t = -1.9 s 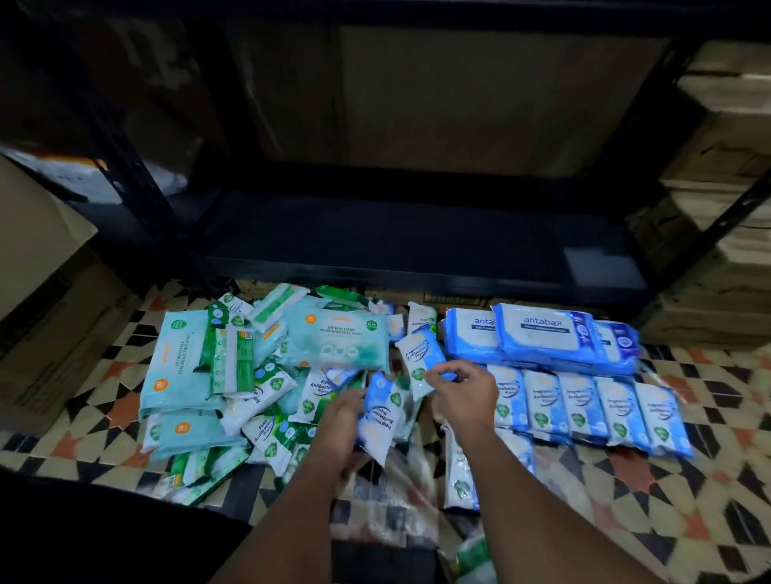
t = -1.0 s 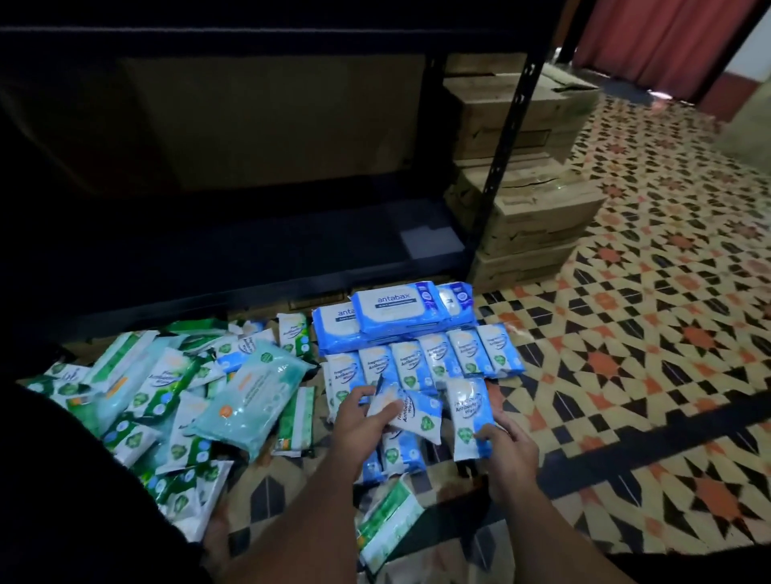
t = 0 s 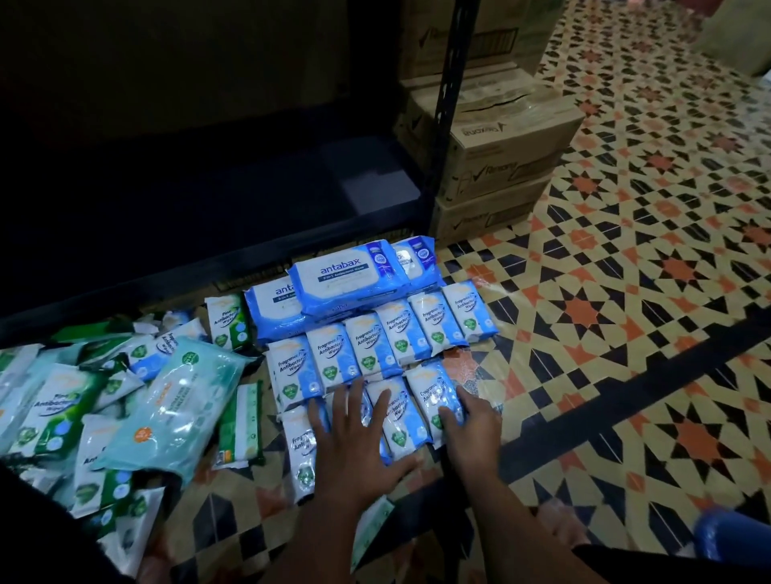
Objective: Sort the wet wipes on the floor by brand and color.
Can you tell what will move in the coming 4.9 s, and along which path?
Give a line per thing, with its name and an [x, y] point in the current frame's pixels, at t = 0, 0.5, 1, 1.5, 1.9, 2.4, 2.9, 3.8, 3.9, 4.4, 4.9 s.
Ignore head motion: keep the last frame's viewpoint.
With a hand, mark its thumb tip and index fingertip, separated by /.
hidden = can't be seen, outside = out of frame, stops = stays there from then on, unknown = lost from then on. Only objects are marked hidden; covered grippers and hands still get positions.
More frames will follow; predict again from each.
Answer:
small blue and white wipes pack: [400, 418] [397, 412] [390, 412] [392, 405] [386, 407] [389, 419] stops
small blue and white wipes pack: [435, 399] [430, 394] [427, 386] stops
small blue and white wipes pack: [166, 348] [166, 348] [166, 348] [166, 348] [166, 348] [166, 348] [166, 348] [169, 348] [171, 348] [166, 351] [131, 331]
small blue and white wipes pack: hidden hidden hidden hidden hidden hidden [130, 336] [154, 321] [165, 317] [162, 322] [179, 326]
left hand: [420, 457]/[386, 401] [412, 475]/[380, 410] [355, 421]/[311, 393] [334, 414]/[291, 396] [305, 418]/[282, 416] [298, 414]/[272, 410] [173, 431]/[179, 426] [169, 365]/[155, 336] [174, 358]/[154, 330] [173, 358]/[152, 336] [148, 352]/[109, 325]
right hand: [445, 408]/[458, 386] [439, 403]/[453, 385] [397, 404]/[453, 374] [396, 399]/[449, 374] [378, 400]/[451, 377] [384, 394]/[448, 372] [291, 402]/[300, 384] [177, 316]/[174, 316] [173, 313]/[184, 314] [162, 323]/[193, 319] [182, 313]/[196, 309]

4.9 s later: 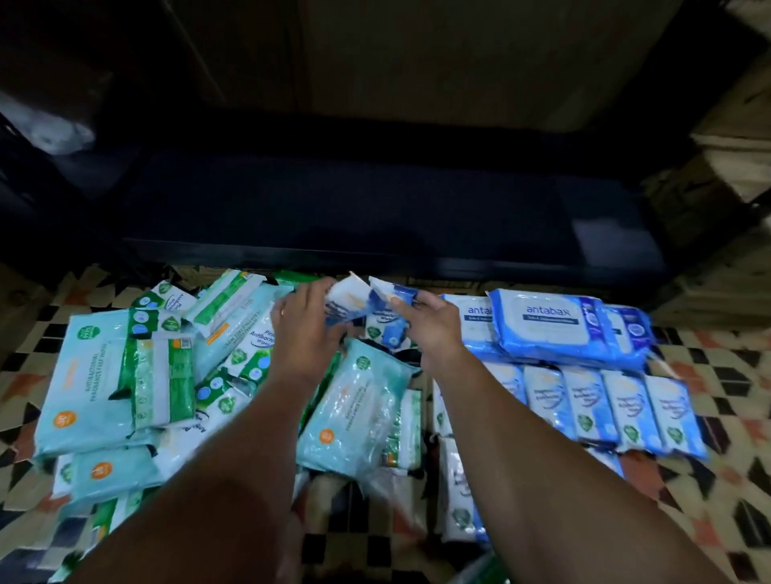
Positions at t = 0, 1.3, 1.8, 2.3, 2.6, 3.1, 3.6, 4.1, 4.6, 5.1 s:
small blue and white wipes pack: [346, 299] [571, 461] [578, 499] [571, 496] [565, 478] stops
small blue and white wipes pack: [389, 312] [640, 489] [607, 498] [604, 485] [610, 484] stops
large teal wipes pack: [355, 408] [355, 408] [355, 408] [355, 408] [355, 408] [355, 408] [355, 408] [355, 408] [346, 428] [360, 453]
left hand: [352, 324]/[333, 288] [589, 477]/[545, 395] [597, 508]/[567, 442] [579, 501]/[543, 448] [548, 554]/[527, 457] [540, 542]/[517, 461] [485, 490]/[471, 438] [268, 435]/[261, 411] [317, 393]/[309, 361] [273, 368]/[268, 348]
right hand: [391, 299]/[402, 300] [658, 454]/[655, 454] [621, 466]/[621, 466] [617, 461]/[628, 470] [559, 471]/[651, 470] [569, 466]/[633, 458] [525, 446]/[551, 430] [363, 410]/[376, 394] [327, 379]/[344, 362] [332, 391]/[368, 349]

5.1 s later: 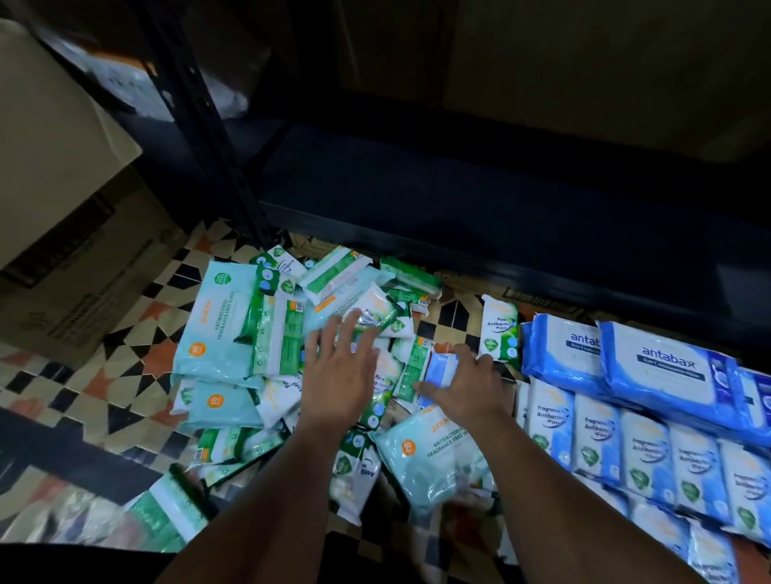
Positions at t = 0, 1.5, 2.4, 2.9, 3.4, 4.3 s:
small blue and white wipes pack: [438, 374] [396, 327] [314, 390] [343, 375] [362, 371] [504, 401]
small blue and white wipes pack: hidden hidden hidden hidden [284, 350] [434, 382]
large teal wipes pack: [434, 452] [447, 440] stops
large teal wipes pack: [218, 320] [158, 332] [129, 367] stops
large teal wipes pack: [223, 405] [231, 380] [179, 404] [193, 402] stops
small green and white wipes pack: [278, 334] [208, 339] [218, 324] stops
small green and white wipes pack: [261, 297] [199, 304] [224, 279] stops
left hand: [369, 348]/[366, 328] [228, 356]/[185, 311] [264, 366]/[243, 352] [293, 347]/[279, 322] [298, 370]/[275, 364] [465, 399]/[440, 341]
right hand: [416, 384]/[456, 351] [396, 378]/[373, 346] [319, 399]/[304, 355] [353, 377]/[354, 324] [354, 379]/[360, 326] [473, 432]/[529, 359]

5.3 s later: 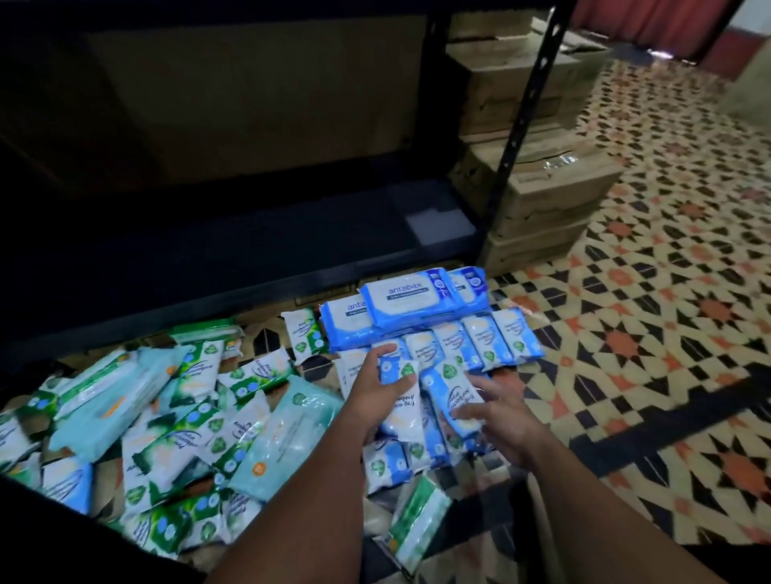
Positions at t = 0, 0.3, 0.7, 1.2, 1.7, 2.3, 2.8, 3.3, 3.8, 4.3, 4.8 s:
small blue and white wipes pack: [453, 396] [496, 393] [543, 388] [565, 397] [549, 388] [541, 380] [541, 379] [549, 389] stops
small blue and white wipes pack: [400, 397] [437, 404] [452, 388] [511, 389] [529, 412] [510, 393] [510, 389] [520, 398] stops
small blue and white wipes pack: [67, 484] [67, 484] [67, 484] [67, 484] [67, 484] [67, 484] [67, 484] [67, 484] [67, 484] [75, 473] [51, 477]
large teal wipes pack: hidden hidden hidden hidden hidden hidden hidden hidden hidden [134, 463] [152, 459]
left hand: [416, 374]/[400, 345] [450, 410]/[419, 346] [457, 390]/[458, 365] [511, 363]/[502, 357] [530, 411]/[521, 387] [526, 437]/[517, 397] [525, 412]/[525, 388] [322, 389]/[326, 388] [52, 513]/[39, 494] [102, 487]/[49, 466] [87, 478]/[36, 469]
right hand: [450, 417]/[448, 381] [489, 404]/[495, 392] [541, 390]/[546, 385] [580, 400]/[577, 382] [553, 391]/[559, 379] [545, 381]/[560, 377] [541, 387]/[558, 374] [384, 364]/[389, 369] [152, 468]/[145, 441] [146, 493]/[134, 449] [183, 466]/[136, 413]

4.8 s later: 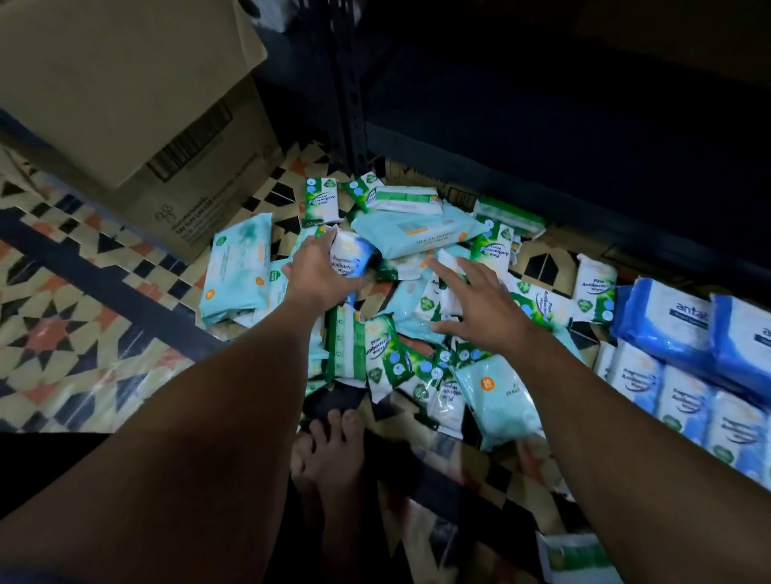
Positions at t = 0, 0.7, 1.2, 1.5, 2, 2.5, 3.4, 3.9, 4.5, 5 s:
small blue and white wipes pack: [349, 255] [289, 289] [266, 321] [259, 318] [336, 259] [406, 249] [341, 298] [450, 391] [448, 386] [457, 351]
large teal wipes pack: [512, 388] [512, 388] [512, 388] [512, 388] [512, 388] [512, 388] [512, 388] [500, 392] [652, 331] [618, 341]
large teal wipes pack: [418, 229] [418, 229] [418, 229] [418, 229] [418, 229] [423, 226] [345, 258] stops
large teal wipes pack: [419, 301] [411, 293] [405, 306] [402, 313] [420, 292] [424, 282] [431, 292] stops
small green and white wipes pack: hidden [463, 294] [463, 294] [471, 292] [484, 289] [484, 295] stops
left hand: [375, 279]/[344, 241] [342, 310]/[255, 274] [297, 310]/[256, 294] [288, 308]/[250, 291] [349, 261]/[319, 224] [394, 254]/[401, 230] [323, 323]/[337, 281] [430, 437]/[466, 351] [437, 424]/[478, 349] [463, 364]/[466, 346]
right hand: [433, 326]/[433, 255] [342, 384]/[344, 303] [408, 312]/[385, 276] [419, 289]/[410, 264] [425, 334]/[421, 295] [439, 355]/[433, 303] [472, 344]/[495, 283] [542, 427]/[510, 347] [646, 353]/[654, 319] [604, 381]/[641, 339]

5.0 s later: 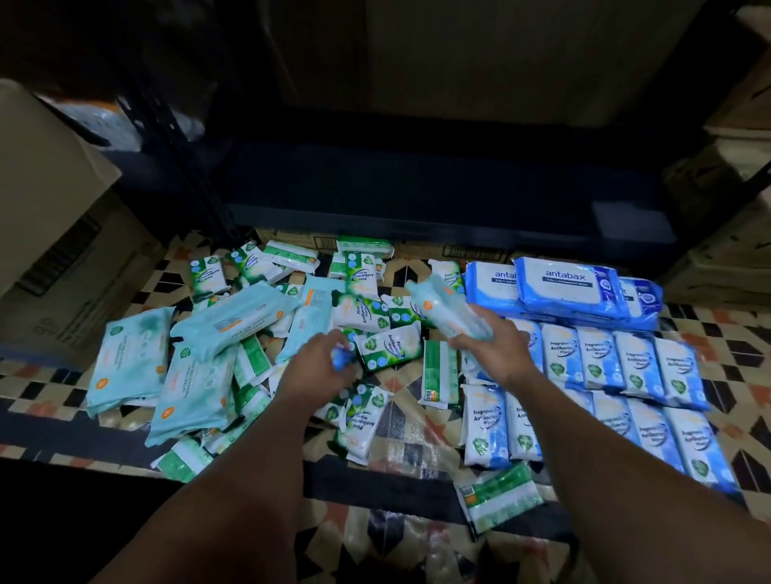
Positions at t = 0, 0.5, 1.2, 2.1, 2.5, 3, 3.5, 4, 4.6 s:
small blue and white wipes pack: [342, 359] [333, 362] [296, 332] [389, 380] [379, 382] [340, 358] [296, 357] [140, 428] [161, 454]
large teal wipes pack: [449, 309] [386, 382] [400, 386] [423, 387] [411, 376] [367, 334] [352, 367] [363, 357] [366, 355]
small green and white wipes pack: [500, 497] [500, 497] [500, 497] [500, 497] [474, 501] [422, 434] [389, 407] stops
small green and white wipes pack: [360, 314] [365, 316] [318, 292] [324, 304] stops
left hand: [351, 369]/[347, 352] [363, 302]/[333, 310] [314, 288]/[292, 297] [411, 431]/[413, 349] [393, 423]/[387, 344] [374, 377]/[333, 319] [306, 365]/[297, 332] [169, 428]/[152, 411] [160, 482]/[161, 387]
right hand: [446, 341]/[467, 304] [395, 422]/[395, 351] [432, 374]/[438, 330] [483, 465]/[480, 417] [489, 538]/[453, 471] [402, 410]/[435, 398] [370, 374]/[388, 331] [286, 422]/[282, 371] [297, 409]/[278, 366]

